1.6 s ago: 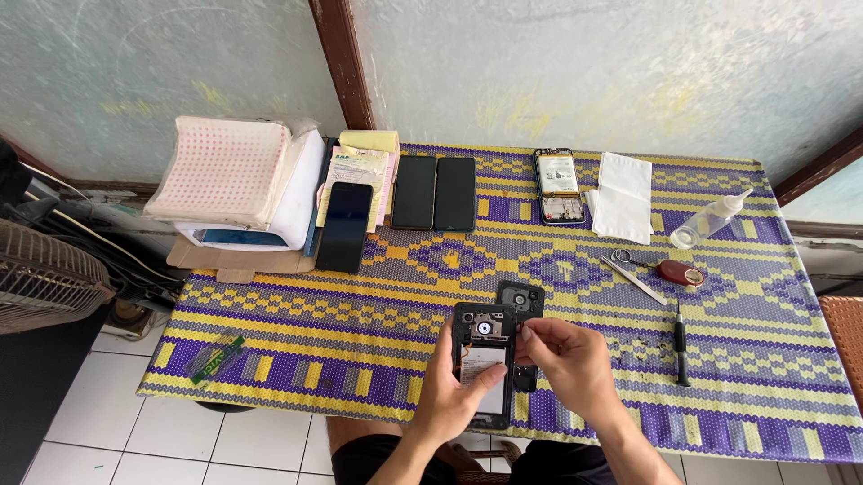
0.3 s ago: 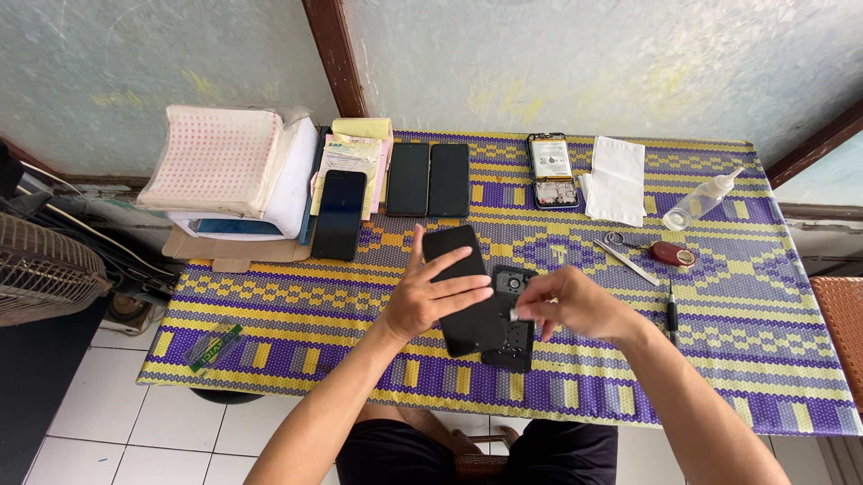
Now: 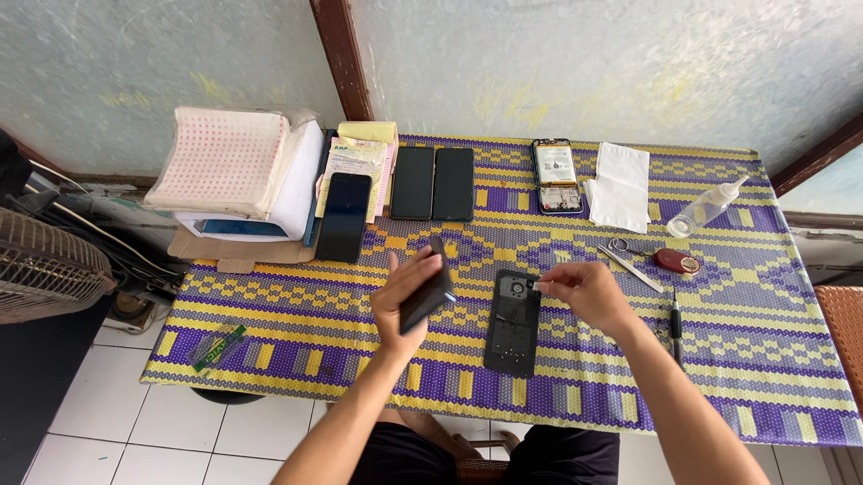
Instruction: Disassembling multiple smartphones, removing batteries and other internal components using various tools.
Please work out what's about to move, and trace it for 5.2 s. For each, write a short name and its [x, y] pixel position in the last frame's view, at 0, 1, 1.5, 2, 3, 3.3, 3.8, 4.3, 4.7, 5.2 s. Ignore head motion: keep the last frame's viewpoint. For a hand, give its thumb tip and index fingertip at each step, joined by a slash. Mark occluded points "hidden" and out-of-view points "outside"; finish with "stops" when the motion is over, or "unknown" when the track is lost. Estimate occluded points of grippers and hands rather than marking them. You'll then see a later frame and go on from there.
black smartphone with exposed battery: [426, 287] [459, 322] [508, 341] [519, 338] [522, 340] [517, 345] [544, 311] [556, 350] [562, 360] [564, 339]
small SIM card tray: [535, 286] [505, 298] stops
left hand: [433, 284]/[442, 272] [471, 330]/[478, 295] [536, 370]/[524, 293] [552, 373]/[531, 296] [532, 300]/[549, 294] [537, 299]/[547, 291] [544, 302]/[552, 282] [539, 377]/[551, 282] [565, 423]/[540, 289] [571, 387]/[545, 311]
right hand: [542, 295]/[541, 288] [498, 379]/[491, 370] [569, 342]/[567, 327] [564, 345]/[549, 335] [513, 394]/[533, 343] [490, 416]/[527, 345] [491, 376]/[514, 383] [571, 316]/[603, 330] [628, 281]/[607, 338] [665, 256]/[607, 311]

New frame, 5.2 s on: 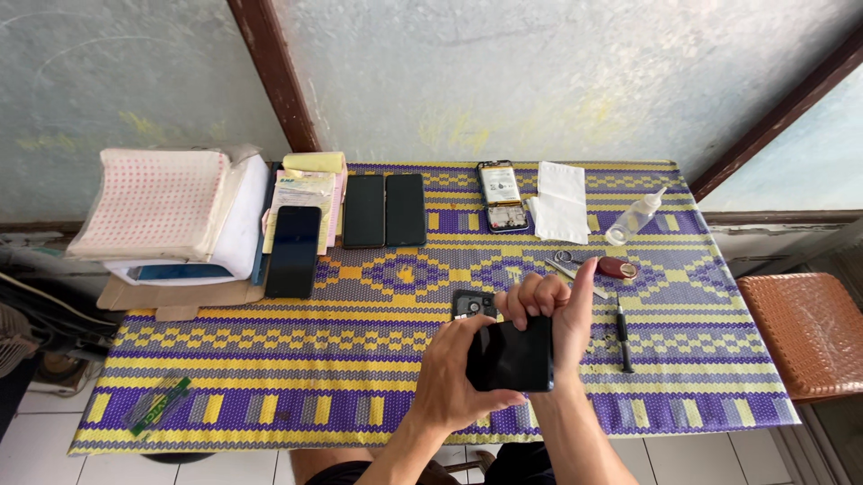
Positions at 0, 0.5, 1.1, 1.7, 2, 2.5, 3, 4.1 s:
black smartphone with exposed battery: [512, 356] [506, 347] [478, 353] [467, 352] [483, 363] [468, 385] [456, 377] [462, 320]
left hand: [521, 403]/[495, 329] [514, 390]/[495, 333] [492, 393]/[476, 337] [485, 362]/[479, 341] [502, 381]/[498, 339] [482, 359]/[499, 371] [477, 328]/[498, 338] [465, 319]/[473, 332]
right hand: [594, 268]/[549, 324] [593, 263]/[544, 315] [558, 291]/[513, 325] [473, 297]/[498, 335] [498, 280]/[518, 325] [508, 312]/[494, 329] [468, 325]/[471, 342] [422, 389]/[447, 399]

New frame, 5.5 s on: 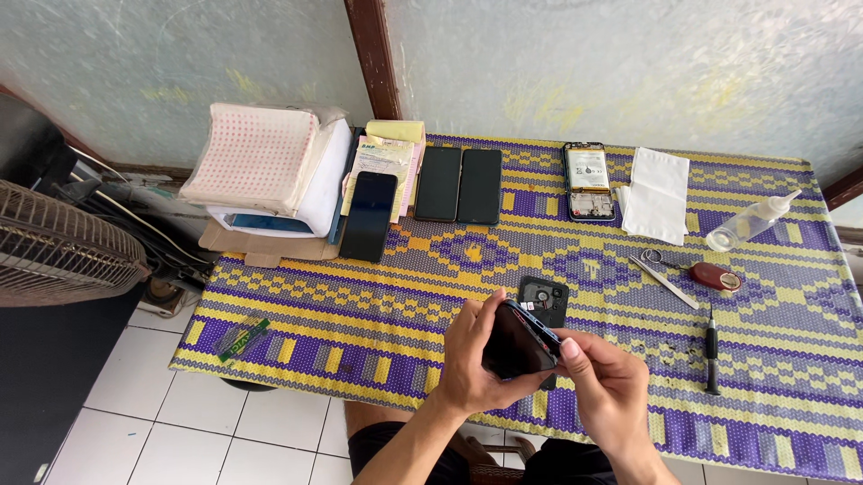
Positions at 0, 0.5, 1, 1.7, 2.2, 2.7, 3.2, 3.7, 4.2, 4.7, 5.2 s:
black smartphone with exposed battery: [519, 342] [546, 346] [509, 321] [516, 325] [517, 327] [507, 325] [505, 329] [510, 335] [510, 335] [508, 338] [508, 354]
left hand: [549, 375]/[501, 298] [560, 382]/[546, 314] [532, 353]/[487, 270] [548, 372]/[490, 270] [544, 383]/[491, 278] [539, 341]/[513, 278] [538, 349]/[519, 301] [544, 355]/[531, 310] [546, 357]/[532, 319] [539, 365]/[523, 294] [547, 394]/[527, 329]
right hand: [568, 353]/[552, 340] [563, 343]/[553, 323] [536, 405]/[539, 361] [545, 349]/[540, 325] [544, 342]/[545, 282] [533, 342]/[530, 306] [536, 350]/[537, 317] [540, 356]/[539, 320] [540, 362]/[538, 335] [548, 367]/[524, 315] [554, 375]/[530, 320]

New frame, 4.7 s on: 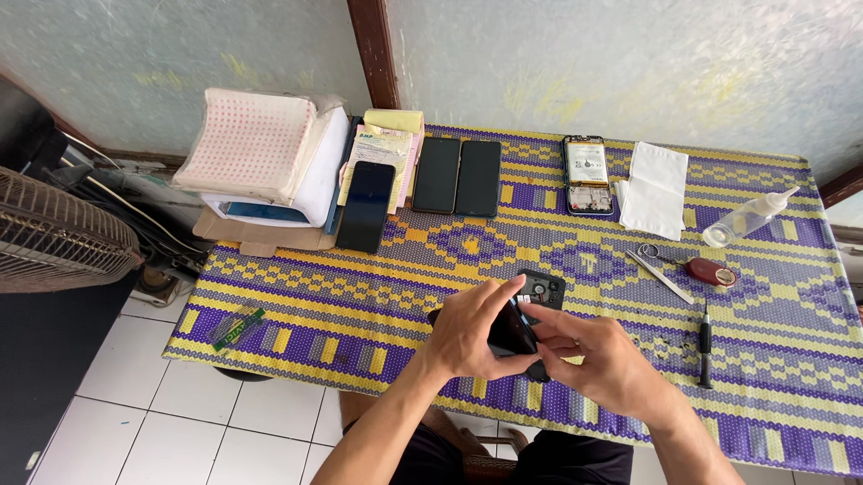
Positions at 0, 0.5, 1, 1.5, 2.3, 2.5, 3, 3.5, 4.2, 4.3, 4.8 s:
black smartphone with exposed battery: [506, 331] [505, 347] [515, 352] [518, 360] [518, 375] [519, 379] [515, 368] [470, 313] [485, 326] [486, 326] [490, 334]
black phone midframe: hidden hidden hidden hidden hidden hidden hidden [460, 285] [476, 297] [478, 297] [483, 305]
left hand: [536, 359]/[522, 287] [544, 387]/[525, 323] [546, 393]/[532, 336] [548, 394]/[542, 346] [544, 423]/[544, 363] [540, 428]/[544, 373] [537, 421]/[536, 350] [409, 279]/[449, 239] [429, 294]/[475, 255] [430, 297]/[478, 256] [434, 299]/[483, 267]
right hand: [545, 360]/[523, 308] [552, 368]/[528, 313] [554, 356]/[534, 330] [561, 363]/[539, 340] [559, 376]/[525, 339] [569, 380]/[504, 328] [539, 346]/[506, 309] [513, 348]/[510, 338] [523, 353]/[539, 365] [518, 356]/[539, 367] [523, 357]/[548, 378]

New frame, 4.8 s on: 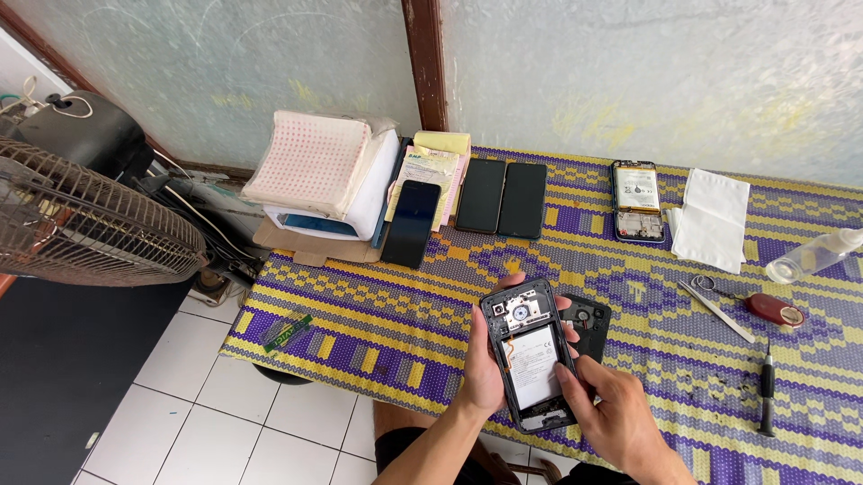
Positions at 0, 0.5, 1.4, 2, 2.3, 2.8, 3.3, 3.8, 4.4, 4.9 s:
black smartphone with exposed battery: [530, 356] [533, 363] [533, 357] [538, 356] [540, 359] [543, 362] [541, 362] [531, 355] [513, 346] [445, 349]
black phone midframe: [523, 326] [525, 329] [526, 323] [531, 324] [535, 327] [538, 331] [539, 327] [526, 324] [510, 325] [552, 290]
left hand: [476, 316]/[526, 288] [478, 318]/[525, 289] [471, 310]/[567, 311] [478, 312]/[571, 315] [483, 315]/[569, 316] [490, 321]/[565, 318] [493, 322]/[564, 319] [476, 314]/[568, 312] [460, 315]/[497, 276] [389, 328]/[423, 291]
right hand: [562, 382]/[588, 406] [560, 386]/[596, 410] [566, 373]/[595, 410] [570, 357]/[567, 342] [565, 346]/[560, 335] [555, 353]/[548, 352] [542, 354]/[531, 352] [572, 361]/[586, 340] [566, 394]/[564, 390] [580, 349]/[586, 347]

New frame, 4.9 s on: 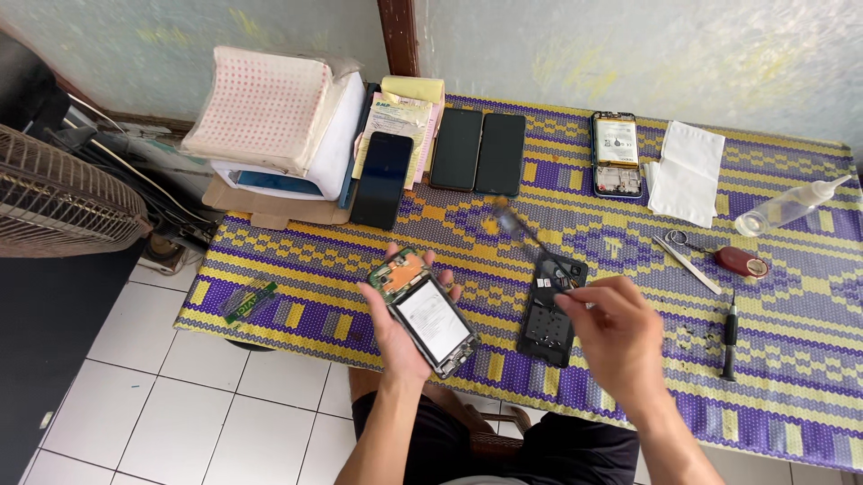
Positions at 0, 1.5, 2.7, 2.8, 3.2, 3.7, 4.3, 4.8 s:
black smartphone with exposed battery: [423, 314] [559, 351] [554, 353] [554, 353] [556, 351] [554, 352] [555, 351] [528, 317]
black phone midframe: [535, 249] [493, 271] stops
left hand: [362, 295]/[397, 254] [533, 322]/[603, 324] [518, 330]/[515, 356] [518, 330]/[515, 355] [520, 318]/[557, 317] [520, 323]/[542, 343] [571, 337]/[593, 319] [548, 307]/[549, 266]
right hand: [562, 308]/[567, 306] [594, 379]/[598, 371] [589, 361]/[585, 357] [590, 360]/[586, 356] [588, 355]/[605, 332] [586, 357]/[590, 348] [581, 357]/[594, 338] [566, 369]/[568, 319]

